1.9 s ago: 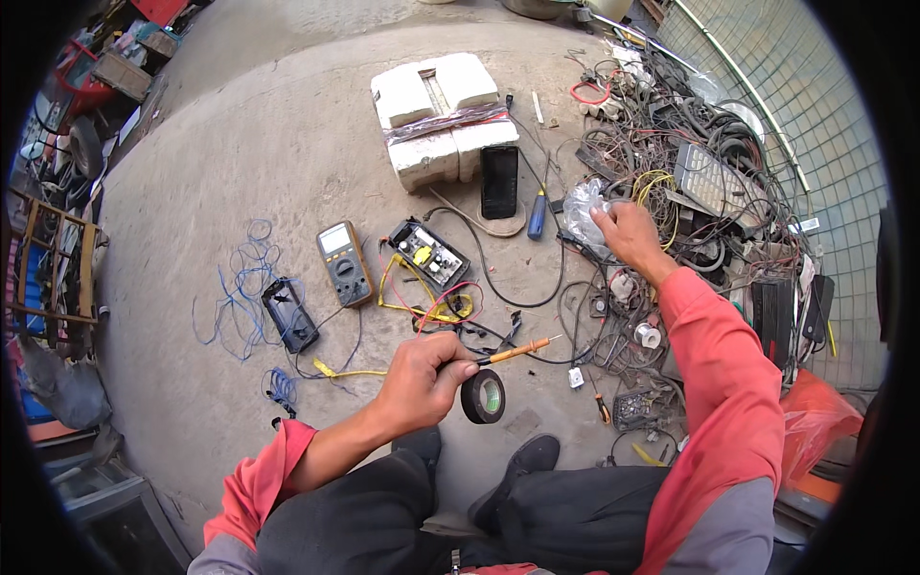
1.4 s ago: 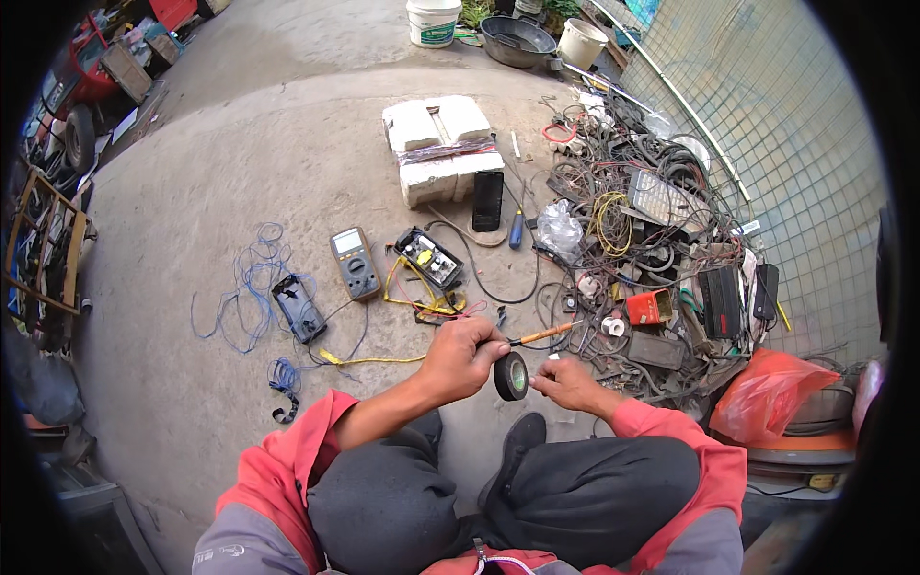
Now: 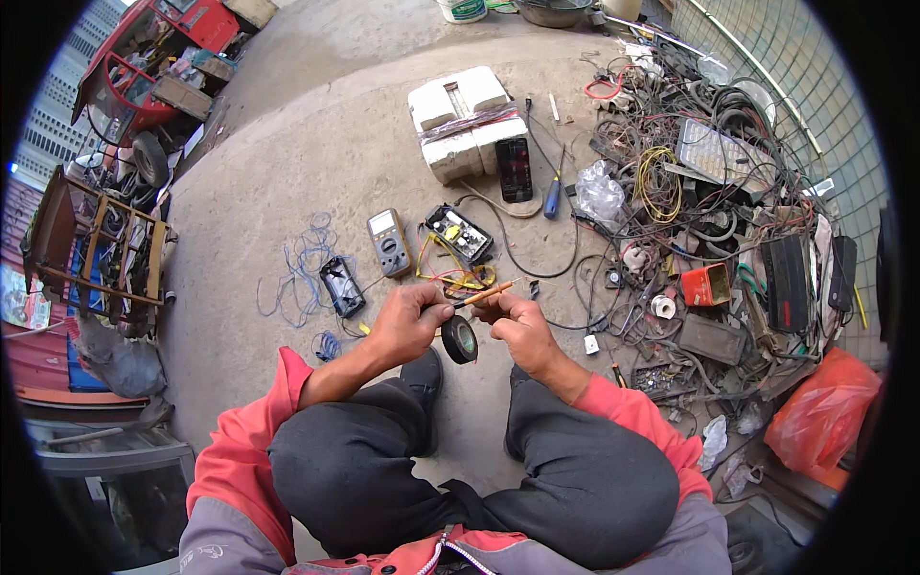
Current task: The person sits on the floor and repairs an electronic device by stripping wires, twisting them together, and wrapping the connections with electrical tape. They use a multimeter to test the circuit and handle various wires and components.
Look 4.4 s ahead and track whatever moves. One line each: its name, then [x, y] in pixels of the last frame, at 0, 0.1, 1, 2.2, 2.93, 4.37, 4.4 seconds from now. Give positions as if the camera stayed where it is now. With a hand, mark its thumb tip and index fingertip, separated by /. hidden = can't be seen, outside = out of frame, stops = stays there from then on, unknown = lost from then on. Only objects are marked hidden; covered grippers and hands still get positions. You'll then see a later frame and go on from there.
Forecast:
orange multimeter probe with red lead: [483, 295] [488, 302] [477, 316] [492, 321] stops
left hand: [448, 309]/[442, 313] [453, 315]/[447, 319] [447, 330]/[443, 330] [458, 333]/[454, 329] [462, 328]/[460, 323] stops
right hand: [494, 327]/[473, 306] [496, 332]/[474, 310] [450, 325]/[452, 335] [472, 320]/[477, 333] [480, 319]/[483, 325] stops

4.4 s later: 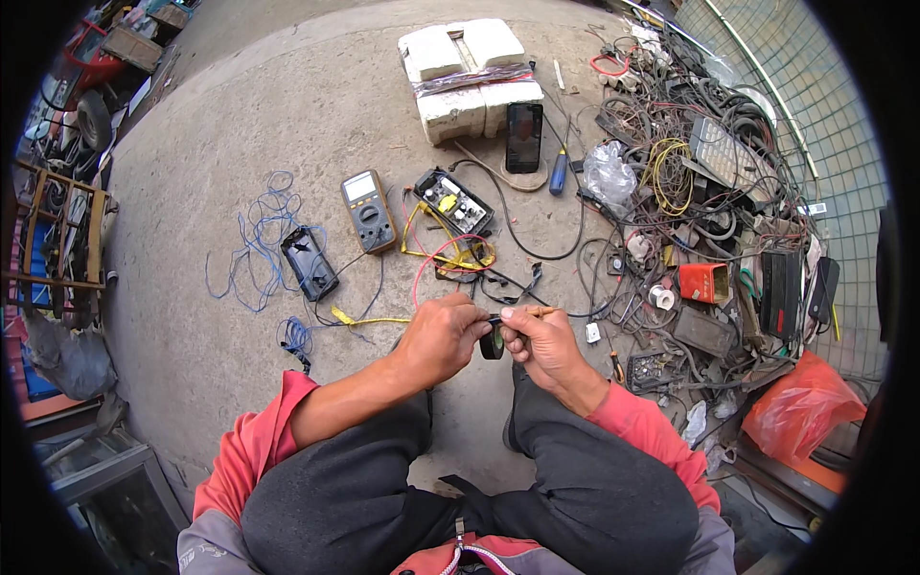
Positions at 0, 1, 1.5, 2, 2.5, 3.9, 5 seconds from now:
black electrical tape roll: [492, 341] [498, 352] [496, 338] [492, 335] [500, 351] [487, 291] [489, 315]
left hand: [484, 327]/[484, 319] [480, 328]/[477, 328] [472, 336]/[483, 324] [473, 333]/[483, 317] [470, 331]/[483, 316] [494, 322]/[489, 301] [488, 322]/[492, 298]

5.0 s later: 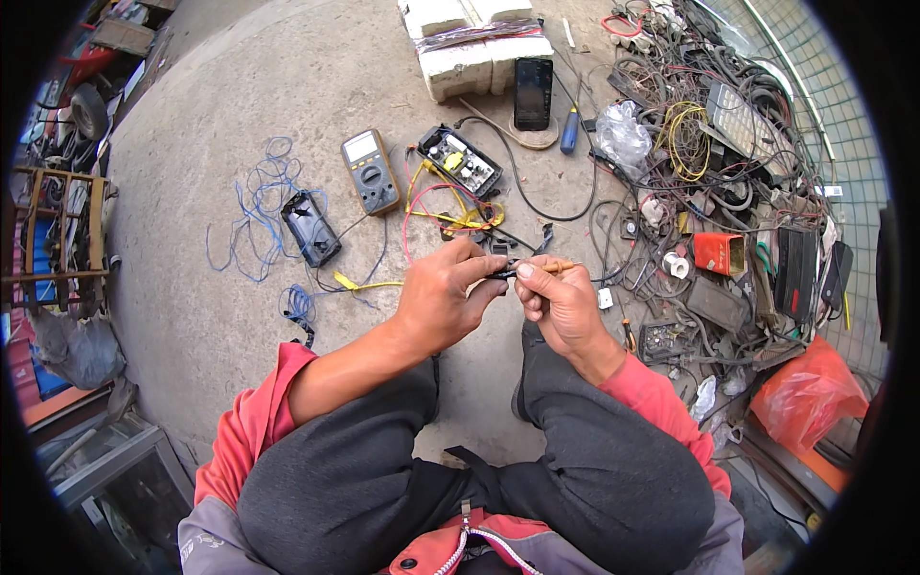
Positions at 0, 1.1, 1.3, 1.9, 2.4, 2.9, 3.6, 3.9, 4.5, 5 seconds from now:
black electrical tape roll: [497, 279] [504, 302] [508, 301] [512, 304] [501, 295] [478, 256] [493, 257] [495, 263] [500, 304] [496, 306]
left hand: [497, 286]/[501, 260] [495, 291]/[496, 278] [494, 293]/[507, 265] [505, 302]/[505, 259] [502, 283]/[498, 265] [483, 244]/[480, 253] [472, 254]/[476, 215] [499, 284]/[503, 254] [506, 289]/[501, 275] [494, 275]/[493, 271]

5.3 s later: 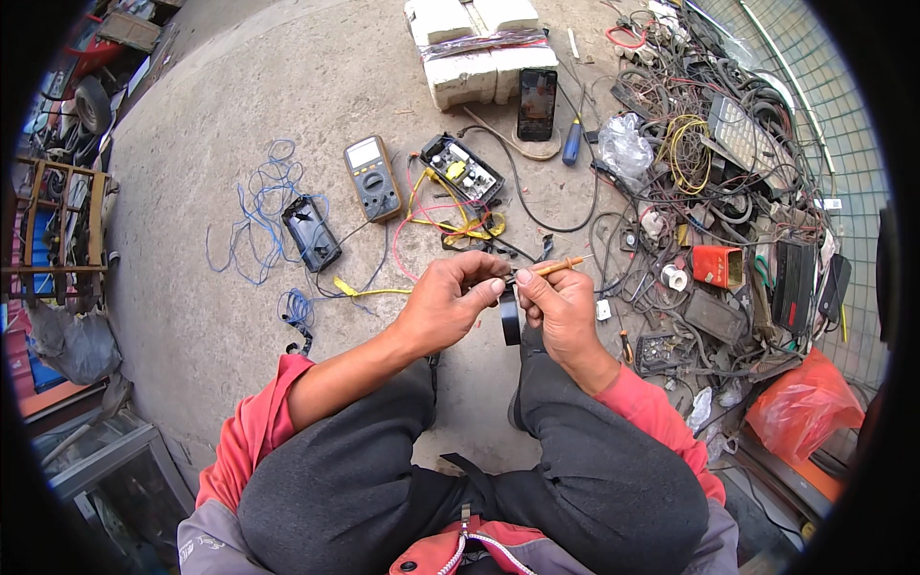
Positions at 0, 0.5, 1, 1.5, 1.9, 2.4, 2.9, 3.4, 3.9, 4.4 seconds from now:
black electrical tape roll: [510, 318] [508, 310] [484, 271] [483, 268] [501, 282] [508, 293] [505, 313] [507, 313] [499, 315] [496, 319]
left hand: [500, 287]/[505, 279] [505, 304]/[509, 282] [484, 270]/[493, 267] [489, 271]/[491, 280] [486, 276]/[479, 253] [502, 292]/[504, 274] [497, 291]/[499, 282] [499, 292]/[498, 281] [494, 291]/[495, 286] [489, 293]/[487, 290]

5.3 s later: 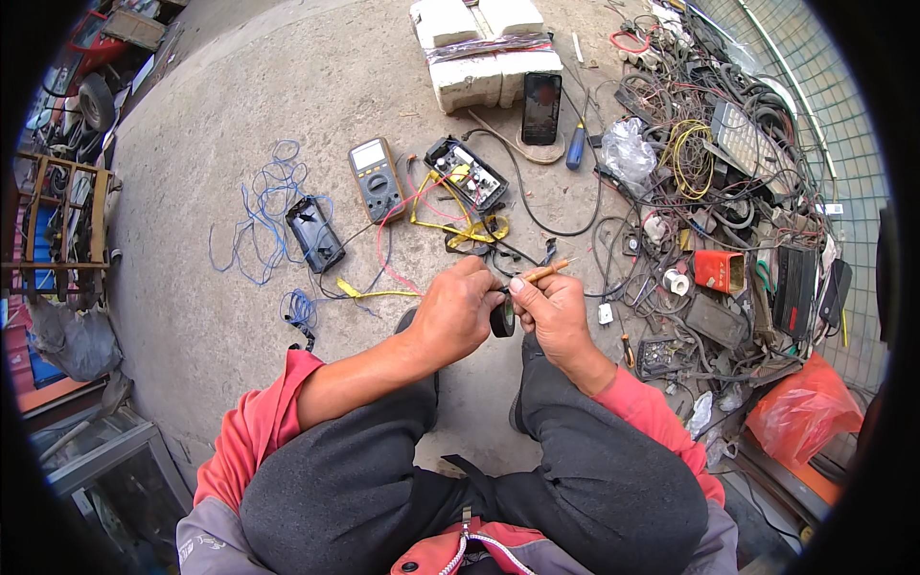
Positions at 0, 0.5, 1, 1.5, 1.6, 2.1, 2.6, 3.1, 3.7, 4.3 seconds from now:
orange multimeter probe with red lead: [535, 276] [532, 276] [529, 272] [520, 262] [520, 257] [505, 250] [496, 247] stops
black electrical tape roll: [502, 318] [500, 317] [502, 314] [503, 309] [503, 309] [509, 297] stops
left hand: [494, 298]/[495, 290] [491, 299]/[490, 293] [490, 299]/[483, 294] [485, 294]/[478, 291] [484, 294]/[477, 290] [484, 291]/[475, 294] [490, 289]/[480, 296] [494, 286]/[486, 289] stops
right hand: [514, 281]/[511, 293] [514, 284]/[507, 290] [512, 284]/[505, 288] [500, 292]/[505, 274] [493, 299]/[500, 267] [488, 304]/[490, 276] [499, 306]/[495, 284] [504, 304]/[498, 291] [513, 311]/[505, 296] [503, 299]/[495, 297]

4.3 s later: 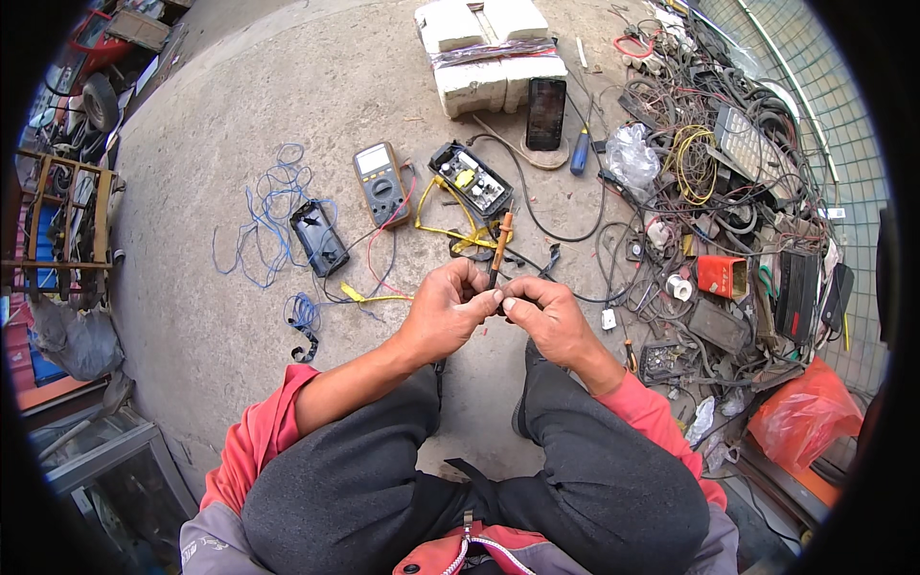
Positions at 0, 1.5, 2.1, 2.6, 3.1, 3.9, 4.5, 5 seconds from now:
orange multimeter probe with red lead: [500, 249] [502, 253] [512, 265] [497, 255] [491, 258] [478, 259] [492, 263] [511, 275]
black electrical tape roll: [513, 308] [516, 311] [523, 311] [534, 309] [553, 317] [657, 352] [658, 353] [662, 362]
left hand: [498, 295]/[485, 294] [495, 293]/[484, 289] [506, 296]/[494, 291] [504, 299]/[492, 298] [498, 304]/[487, 303] [485, 304]/[472, 306] [495, 310]/[482, 310] [511, 320]/[497, 320]
right hand: [507, 304]/[499, 302] [507, 293]/[498, 296] [514, 290]/[507, 302] [538, 276]/[523, 291] [559, 292]/[550, 291] [642, 346]/[664, 340] [655, 346]/[673, 344] [540, 307]/[536, 300]

